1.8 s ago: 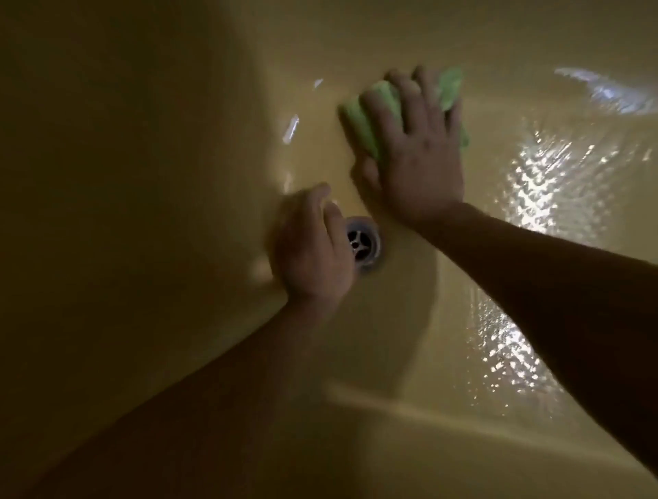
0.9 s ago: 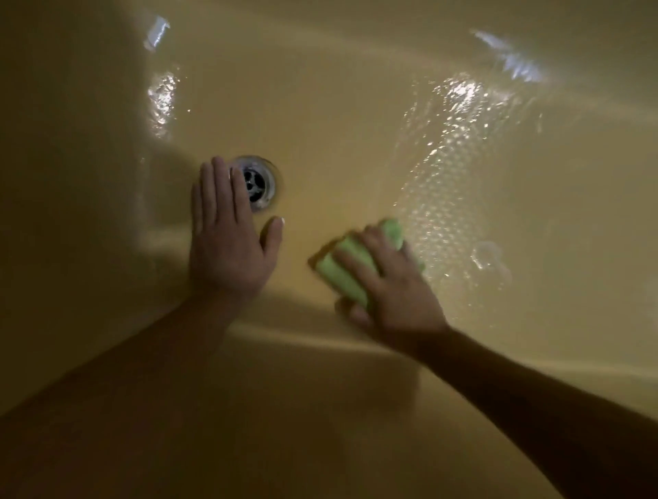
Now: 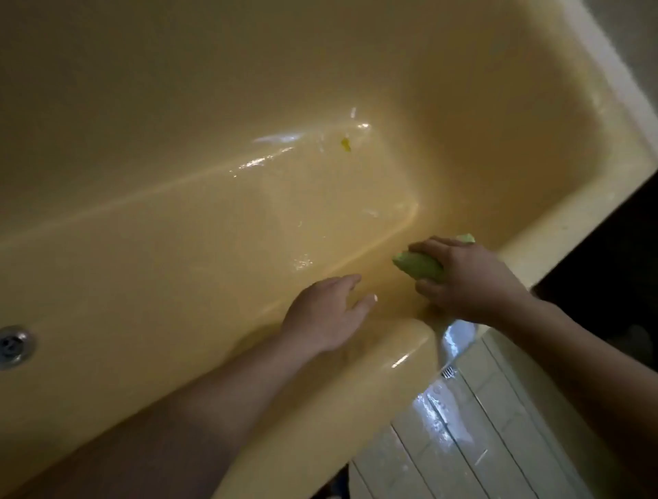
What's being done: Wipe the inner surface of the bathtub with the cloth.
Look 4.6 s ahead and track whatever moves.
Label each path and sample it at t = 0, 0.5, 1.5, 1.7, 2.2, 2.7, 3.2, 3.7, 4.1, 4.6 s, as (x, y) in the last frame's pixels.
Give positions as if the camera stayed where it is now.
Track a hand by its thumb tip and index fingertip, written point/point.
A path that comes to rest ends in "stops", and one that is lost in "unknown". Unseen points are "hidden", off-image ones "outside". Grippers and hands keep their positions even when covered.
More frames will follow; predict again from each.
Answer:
green cleaning cloth: (430, 262) (582, 203) (596, 215) (588, 209) (597, 200) (616, 190) (636, 173) (640, 175) (621, 183) (642, 158)
left hand: (373, 295)/(362, 275) (498, 289)/(466, 273) (522, 280)/(510, 251) (523, 277)/(515, 248) (529, 276)/(523, 242) (541, 272)/(525, 243) (542, 266)/(533, 234) (555, 258)/(541, 227) (560, 254)/(546, 223) (570, 245)/(552, 217)
right hand: (413, 279)/(406, 247) (564, 196)/(561, 187) (574, 211)/(586, 196) (570, 211)/(576, 192) (580, 199)/(582, 184) (600, 189)/(605, 176) (623, 165)/(632, 155) (625, 167)/(636, 156) (606, 185)/(614, 168) (626, 159)/(638, 143)

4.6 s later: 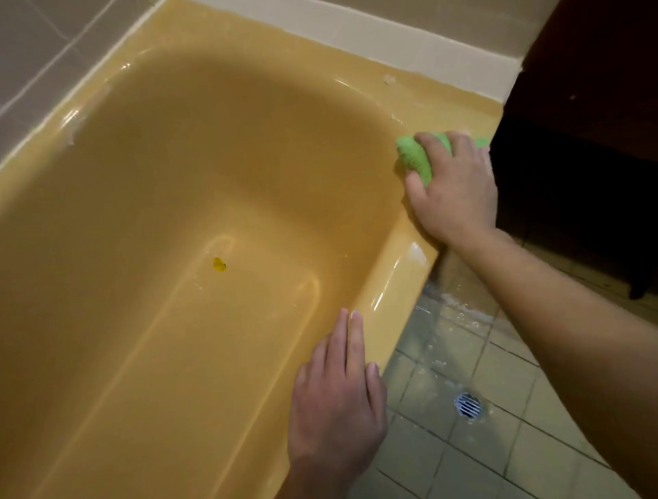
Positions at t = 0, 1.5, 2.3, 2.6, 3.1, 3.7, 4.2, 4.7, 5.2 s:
green cleaning cloth: (436, 154) (464, 120) (446, 140) (476, 75) (391, 68) (366, 73) (344, 90) (373, 79) (439, 95)
left hand: (373, 366)/(353, 319) (408, 277)/(388, 242) (421, 249)/(399, 220) (428, 238)/(404, 209) (436, 222)/(407, 199) (420, 200)/(394, 202) (406, 197)/(398, 213) (403, 193)/(402, 211) (422, 175)/(399, 184)
right hand: (414, 172)/(424, 135) (441, 139)/(455, 102) (424, 165)/(429, 126) (453, 86)/(468, 56) (374, 86)/(374, 62) (352, 101)/(343, 81) (342, 128)/(323, 112) (366, 106)/(352, 82) (435, 122)/(419, 95)

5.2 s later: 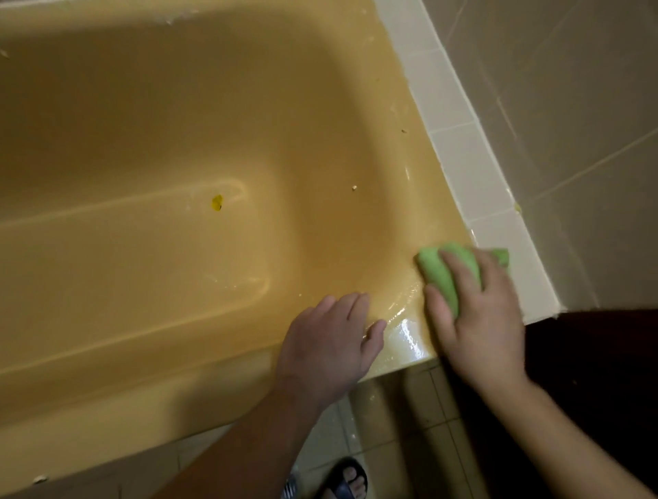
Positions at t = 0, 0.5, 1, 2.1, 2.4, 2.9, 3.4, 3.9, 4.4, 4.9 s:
green cleaning cloth: (459, 270) (448, 266) (446, 219) (379, 77) (379, 93) (385, 74) (424, 84) (400, 61) (384, 41) (378, 14)
left hand: (376, 318)/(361, 301) (381, 297)/(370, 294) (398, 291)/(375, 278) (411, 207)/(382, 209) (411, 187)/(376, 188) (411, 180)/(375, 176) (415, 167)/(383, 151) (409, 148)/(378, 139) (404, 134)/(376, 117) (394, 103)/(366, 92)
right hand: (432, 287)/(446, 252) (425, 284)/(432, 251) (422, 233)/(431, 202) (359, 98)/(363, 68) (364, 115)/(364, 82) (372, 86)/(370, 61) (409, 96)/(412, 72) (381, 73)/(382, 47) (365, 55)/(367, 29) (361, 23)/outside

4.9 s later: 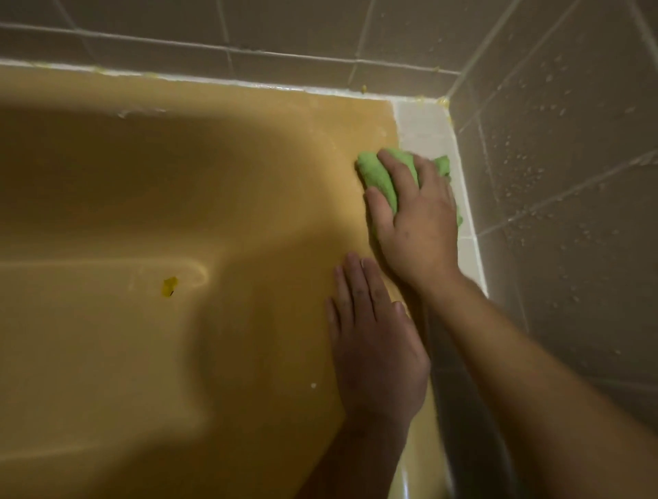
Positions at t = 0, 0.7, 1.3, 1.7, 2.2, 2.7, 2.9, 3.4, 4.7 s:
green cleaning cloth: (401, 179) (411, 164) (402, 153) (396, 136) (390, 137) (309, 114) (356, 125) (311, 132) (229, 124)
left hand: (396, 306)/(364, 267) (383, 253)/(351, 213) (259, 171)/(294, 108) (201, 145)/(250, 107) (196, 159)/(243, 109) (166, 158)/(217, 112) (155, 156)/(207, 112) (105, 148)/(151, 105) (1, 150)/(44, 111)
right hand: (375, 187)/(385, 153) (385, 173)/(398, 142) (378, 165)/(392, 133) (370, 144)/(390, 116) (355, 135)/(384, 112) (272, 129)/(288, 90) (321, 132)/(349, 99) (278, 147)/(309, 92) (195, 125)/(227, 93)

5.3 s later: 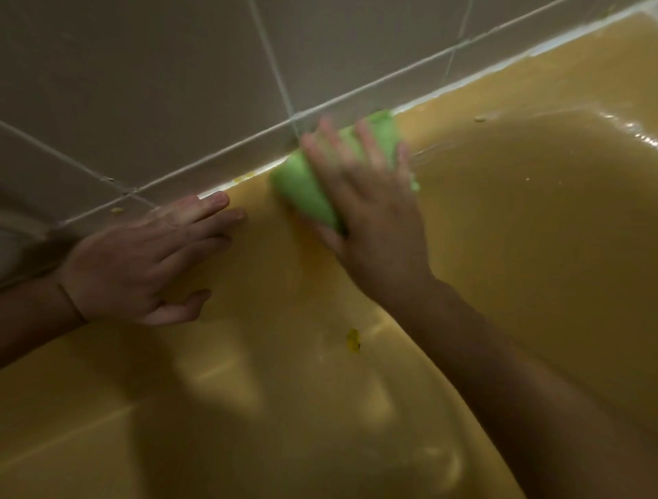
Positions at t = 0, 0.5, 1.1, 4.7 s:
green cleaning cloth: (343, 170) (273, 216) (279, 199) hidden
left hand: (214, 286)/(229, 229) (188, 303)/(200, 237) (156, 320)/(168, 254) unknown
right hand: (304, 211)/(309, 134) (256, 255)/(241, 194) (253, 241)/(245, 180) unknown

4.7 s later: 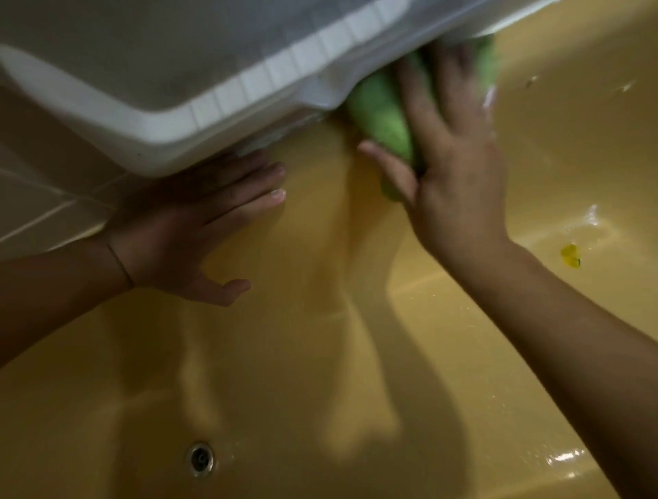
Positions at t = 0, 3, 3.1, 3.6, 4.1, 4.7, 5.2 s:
green cleaning cloth: hidden hidden hidden hidden (80, 272) (46, 291) outside

